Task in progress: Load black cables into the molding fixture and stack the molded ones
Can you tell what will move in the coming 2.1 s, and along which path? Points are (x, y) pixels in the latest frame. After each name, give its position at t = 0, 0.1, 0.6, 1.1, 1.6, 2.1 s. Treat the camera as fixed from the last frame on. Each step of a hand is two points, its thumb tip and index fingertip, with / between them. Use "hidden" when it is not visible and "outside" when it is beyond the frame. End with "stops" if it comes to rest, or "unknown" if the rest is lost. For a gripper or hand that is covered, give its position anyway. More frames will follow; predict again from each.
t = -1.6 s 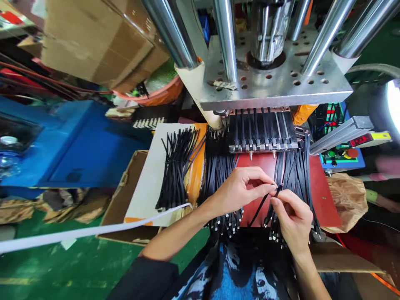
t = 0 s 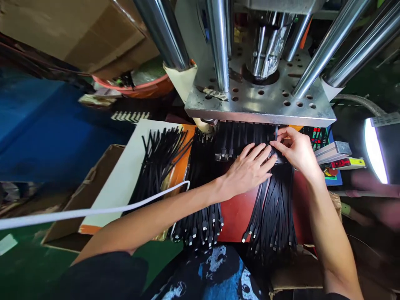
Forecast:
left hand: (269, 173)/(274, 157) (269, 173)/(275, 157) (274, 139)/(272, 126) (259, 157)/(265, 144) (217, 126)/(225, 127) unknown
right hand: (274, 143)/(274, 135) (278, 145)/(275, 135) (280, 132)/(272, 121) (283, 134)/(275, 121) (239, 145)/(228, 133) (239, 137)/(228, 128)

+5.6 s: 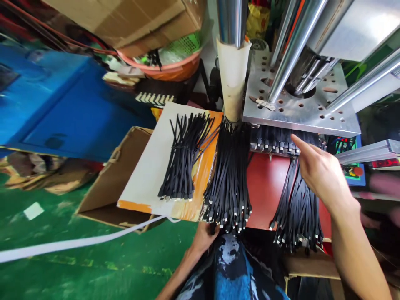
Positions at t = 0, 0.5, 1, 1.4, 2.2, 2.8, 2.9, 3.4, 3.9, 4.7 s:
left hand: (219, 225)/(215, 224) (219, 228)/(217, 226) (219, 228)/(219, 221) (219, 237)/(216, 242) (224, 234)/(221, 240) (218, 233)/(220, 239) (217, 233)/(220, 241) (218, 222)/(220, 239) (228, 223)/(228, 241) (238, 233)/(239, 245)
right hand: (301, 157)/(292, 140) (291, 139)/(286, 134) (296, 158)/(284, 140) (297, 163)/(288, 147) (271, 154)/(263, 139) (298, 173)/(291, 157) (312, 177)/(306, 164) (324, 189)/(317, 184) stops

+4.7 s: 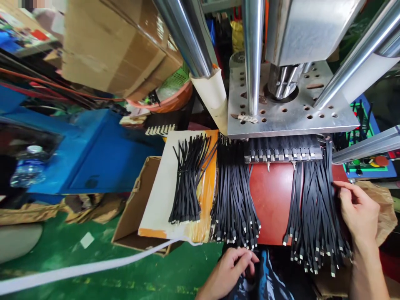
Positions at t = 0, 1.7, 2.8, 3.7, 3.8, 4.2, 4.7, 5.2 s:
bunch of black cables with molded ends: (282, 148) (282, 148) (270, 138) (299, 241) (293, 229) (297, 258) (211, 182) hidden
left hand: (251, 249)/(256, 261) (226, 281)/(234, 265) (258, 291)/(269, 286) (301, 269)/(295, 284) (302, 276)/(292, 291) outside (196, 240)/(207, 222) (210, 257)/(219, 236)
right hand: (343, 190)/(336, 183) (338, 187)/(335, 180) (288, 125)/(288, 122) (383, 199)/(364, 186) unknown

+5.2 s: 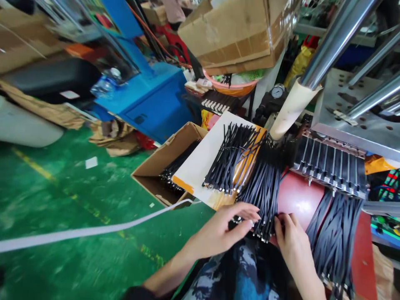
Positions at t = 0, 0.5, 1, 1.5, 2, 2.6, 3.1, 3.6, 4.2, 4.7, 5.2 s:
pair of flat black cables: hidden (298, 213) (320, 241) (315, 225) (332, 227) (320, 194) (310, 155) (307, 154) stops
pair of flat black cables: hidden hidden hidden hidden hidden hidden hidden hidden hidden (288, 218) (314, 218)
left hand: (249, 224)/(256, 212) (308, 235)/(303, 242) (326, 246)/(319, 259) (335, 210)/(332, 212) (353, 214)/(337, 216) (310, 143)/(308, 144) (289, 169)/(301, 167) (296, 176)/(307, 166) (311, 139)/(308, 137) (293, 238)/(290, 222) (317, 235)/(311, 247)
right hand: (279, 219)/(280, 220) (315, 238)/(320, 251) (308, 261)/(306, 264) (301, 230)/(298, 241) (317, 223)/(314, 224) (311, 194)/(315, 208) (310, 144)/(311, 153) (319, 160)/(309, 154) (324, 140)/(316, 135) (286, 247)/(291, 264) (314, 254)/(313, 269)

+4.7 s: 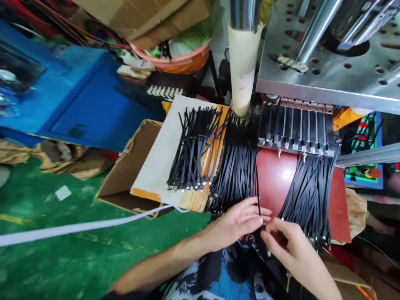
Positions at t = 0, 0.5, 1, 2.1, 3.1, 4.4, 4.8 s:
pair of flat black cables: (259, 200) (285, 191) (302, 199) (298, 153) (293, 126) (284, 124) (284, 124)
pair of flat black cables: hidden hidden hidden hidden hidden (264, 210) (277, 203)
left hand: (263, 220)/(264, 201) (287, 209)/(286, 219) (293, 226)/(294, 214) (280, 110)/(280, 107) (288, 152)/(291, 131) (269, 208)/(271, 202) (284, 211)/(283, 212)
right hand: (263, 226)/(270, 239) (289, 225)/(291, 237) (289, 207)/(288, 222) (298, 146)/(303, 157) (302, 135)/(291, 123) (272, 221)/(276, 228) (278, 239)/(280, 253)

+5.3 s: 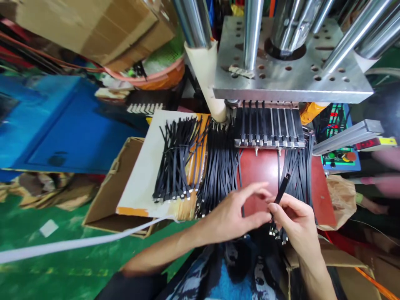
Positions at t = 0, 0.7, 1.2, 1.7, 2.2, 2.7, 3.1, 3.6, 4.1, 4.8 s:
pair of flat black cables: (279, 196) (266, 199) (289, 134) (285, 117) (281, 117) (272, 126) stops
pair of flat black cables: hidden hidden hidden hidden hidden hidden hidden (249, 186) (258, 191) (261, 193)
left hand: (273, 219)/(277, 194) (278, 182)/(279, 185) (262, 118)/(262, 111) (268, 153)/(273, 141) (281, 146)/(280, 125) (274, 111)/(272, 114) (274, 119)/(276, 109) (246, 232)/(248, 211) (269, 206)/(268, 213) (268, 216)/(271, 228)
right hand: (266, 203)/(271, 217) (262, 197)/(264, 205) (279, 136)/(286, 146) (273, 119)/(272, 116) (288, 129)/(278, 118) (290, 129)/(277, 118) (282, 129)/(278, 116) (257, 219)/(257, 225) (283, 207)/(285, 216) (267, 232)/(262, 208)

